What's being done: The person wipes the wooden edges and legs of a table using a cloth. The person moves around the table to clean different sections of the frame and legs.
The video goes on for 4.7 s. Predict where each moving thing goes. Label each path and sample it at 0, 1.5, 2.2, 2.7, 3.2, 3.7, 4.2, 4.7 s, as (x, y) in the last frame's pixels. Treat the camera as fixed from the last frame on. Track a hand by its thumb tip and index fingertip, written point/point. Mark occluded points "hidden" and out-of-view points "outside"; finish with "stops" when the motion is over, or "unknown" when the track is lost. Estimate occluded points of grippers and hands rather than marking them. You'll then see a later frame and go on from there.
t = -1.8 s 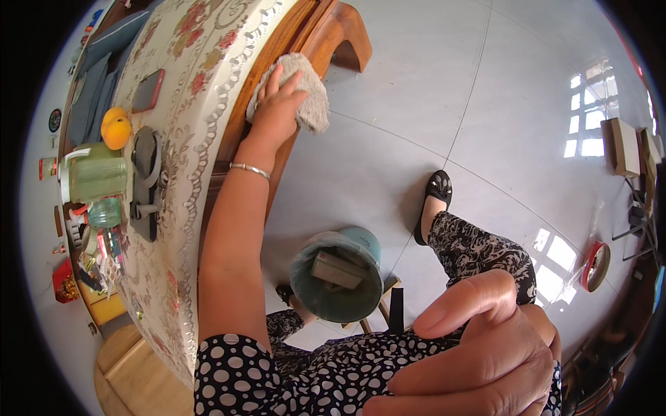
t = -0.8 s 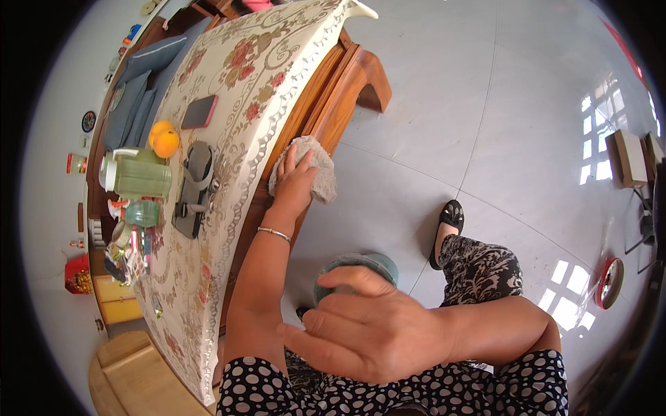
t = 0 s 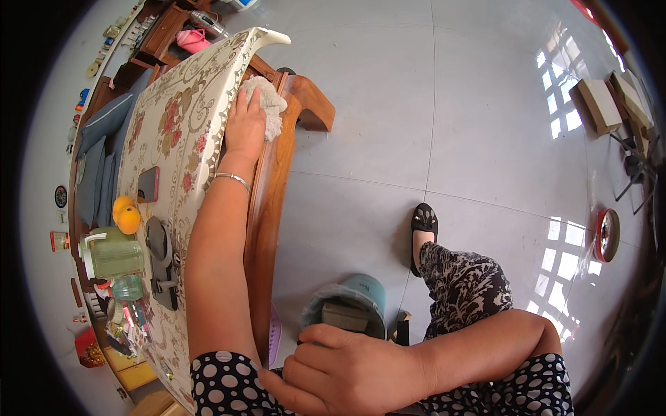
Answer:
beige cleaning cloth: (265, 104) (258, 156) (258, 148) (246, 227) (247, 244) (252, 240) (235, 254) (253, 241)
left hand: (257, 117)/(255, 116) (250, 160)/(250, 148) (245, 161)/(244, 152) (240, 236)/(239, 229) (244, 254)/(241, 242) (255, 249)/(254, 236) (231, 267)/(228, 254) (243, 252)/(243, 244)
right hand: (307, 393)/(280, 377) (315, 369)/(285, 349) (322, 355)/(298, 335) (318, 333)/(310, 323) (319, 345)/(310, 327) (312, 345)/(302, 330) (306, 343)/(298, 333) (306, 343)/(301, 333)

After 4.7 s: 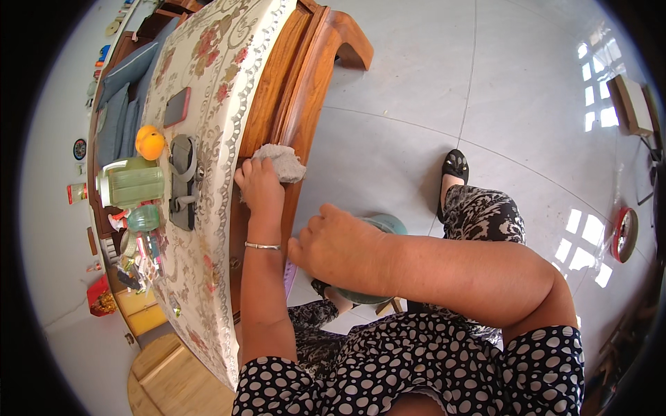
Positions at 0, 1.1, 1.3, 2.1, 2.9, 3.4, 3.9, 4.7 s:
beige cleaning cloth: (279, 163) (303, 253) (300, 186) (300, 229) (278, 223) (280, 231) (321, 220) (302, 219)
green trash bin with liner: (369, 265) (369, 265) (369, 265) (373, 188) (451, 94) (475, 82) stops
small wooden folding stool: (393, 306) (393, 306) (393, 306) (393, 306) hidden hidden (389, 303) (422, 277)
left hand: (268, 175)/(268, 166) (318, 253)/(286, 241) (323, 256)/(290, 245) (345, 231)/(344, 229) (434, 117)/(435, 123) (426, 178)/(421, 172) (408, 286)/(407, 281) (422, 264)/(425, 262)
right hand: (323, 261)/(319, 250) (322, 258)/(292, 220) (328, 199)/(300, 169) (328, 236)/(297, 215) (316, 230)/(277, 194) (320, 236)/(291, 211) (349, 235)/(315, 215) (308, 213)/(293, 208)

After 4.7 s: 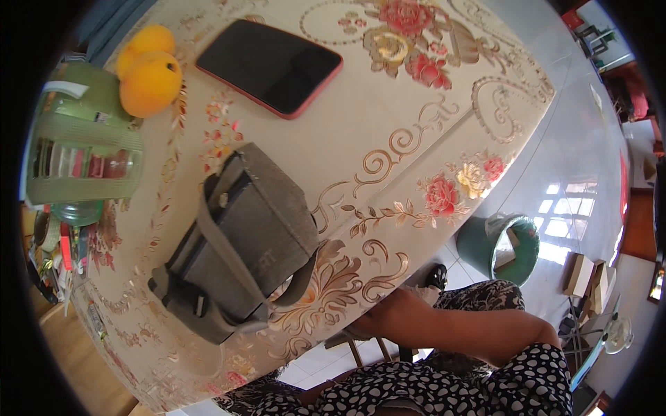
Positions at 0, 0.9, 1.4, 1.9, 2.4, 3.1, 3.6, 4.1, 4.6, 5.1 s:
beige cleaning cloth: (359, 329) (377, 277) (363, 325) (360, 307) (332, 253) (333, 247) (332, 290) (333, 270) (353, 247) (339, 277)
small wooden folding stool: (373, 350) (358, 349) stops
left hand: (377, 341)/(375, 337) (341, 341)/(337, 327) (263, 334)/(252, 317) (245, 329)/(233, 312) (245, 334)/(233, 318) (267, 339)/(259, 323) (266, 331)/(255, 318) (295, 330)/(287, 312) (302, 315)/(284, 293) (282, 312)/(277, 295)
right hand: (365, 322)/(348, 311) (393, 292)/(372, 271) (377, 332)/(368, 320) (348, 306)/(352, 281) (324, 240)/(333, 214) (321, 233)/(342, 204) (315, 276)/(308, 256) (317, 253)/(331, 225) (344, 253)/(345, 221) (333, 261)/(338, 233)

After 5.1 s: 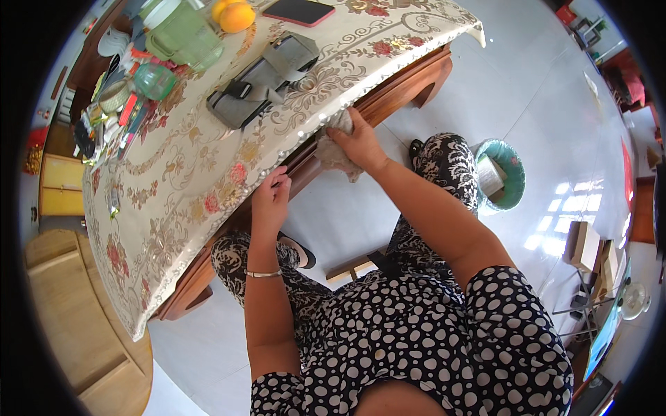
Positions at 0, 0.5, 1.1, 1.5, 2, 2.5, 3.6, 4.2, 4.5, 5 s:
beige cleaning cloth: (335, 149) (332, 129) (319, 138) (322, 136) (322, 136) (318, 138) (314, 138) (316, 136) (322, 135) (313, 140)
left hand: (286, 181)/(285, 171) (293, 182)/(281, 150) (233, 185)/(224, 168) (239, 196)/(203, 181) (238, 199)/(200, 183) (236, 200)/(200, 183) stops
right hand: (330, 130)/(335, 112) (333, 143)/(333, 124) (319, 137)/(321, 118) (325, 140)/(325, 127) (321, 138)/(323, 124) (319, 138)/(322, 125) (315, 136)/(323, 121) (317, 136)/(324, 122) (320, 132)/(328, 119) (312, 137)/(320, 123)

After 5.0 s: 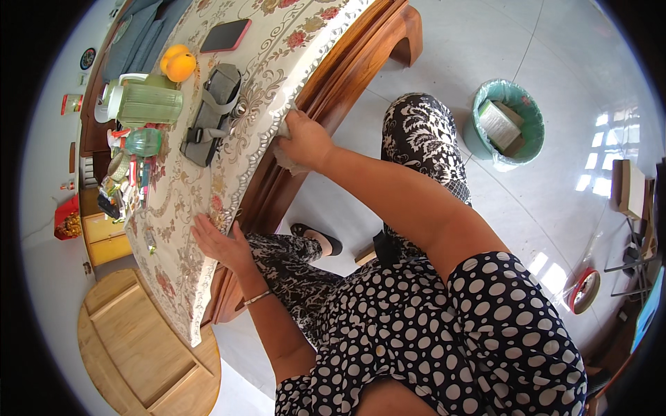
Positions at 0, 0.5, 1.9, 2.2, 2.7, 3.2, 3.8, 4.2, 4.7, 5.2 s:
beige cleaning cloth: (285, 144) (306, 134) (304, 128) (330, 103) (321, 97) (308, 102) (378, 16) (357, 34) (296, 118) (329, 63)
right hand: (283, 141)/(288, 125) (304, 130)/(314, 115) (311, 147)/(309, 133) (334, 106)/(347, 93) (306, 85)/(325, 71) (302, 85)/(318, 77) outside (354, 14)/(375, 11) (293, 98)/(309, 92) (332, 44)/(326, 46)

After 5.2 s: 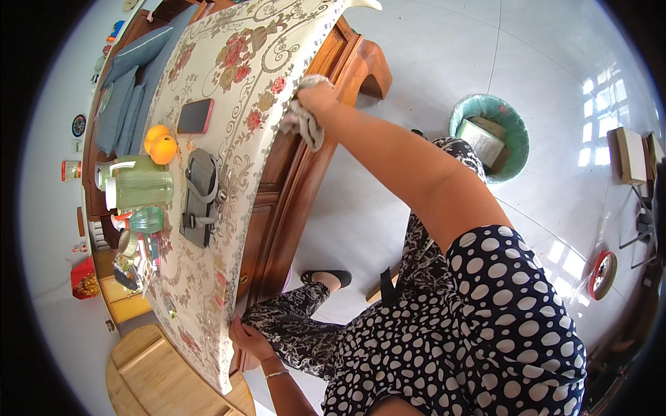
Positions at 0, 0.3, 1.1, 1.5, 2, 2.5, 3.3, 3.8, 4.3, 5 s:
beige cleaning cloth: (306, 114) (342, 59) (312, 134) (288, 183) (314, 116) (343, 61) (307, 149) (306, 144) (350, 61) (401, 63)
right hand: (305, 95)/(300, 97) (332, 39)/(336, 43) (300, 116)/(315, 108) (275, 161)/(284, 158) (306, 98)/(303, 101) (338, 46)/(351, 31) (290, 133)/(308, 125) (297, 123)/(313, 116) (347, 49)/(367, 45) (405, 51)/(411, 56)

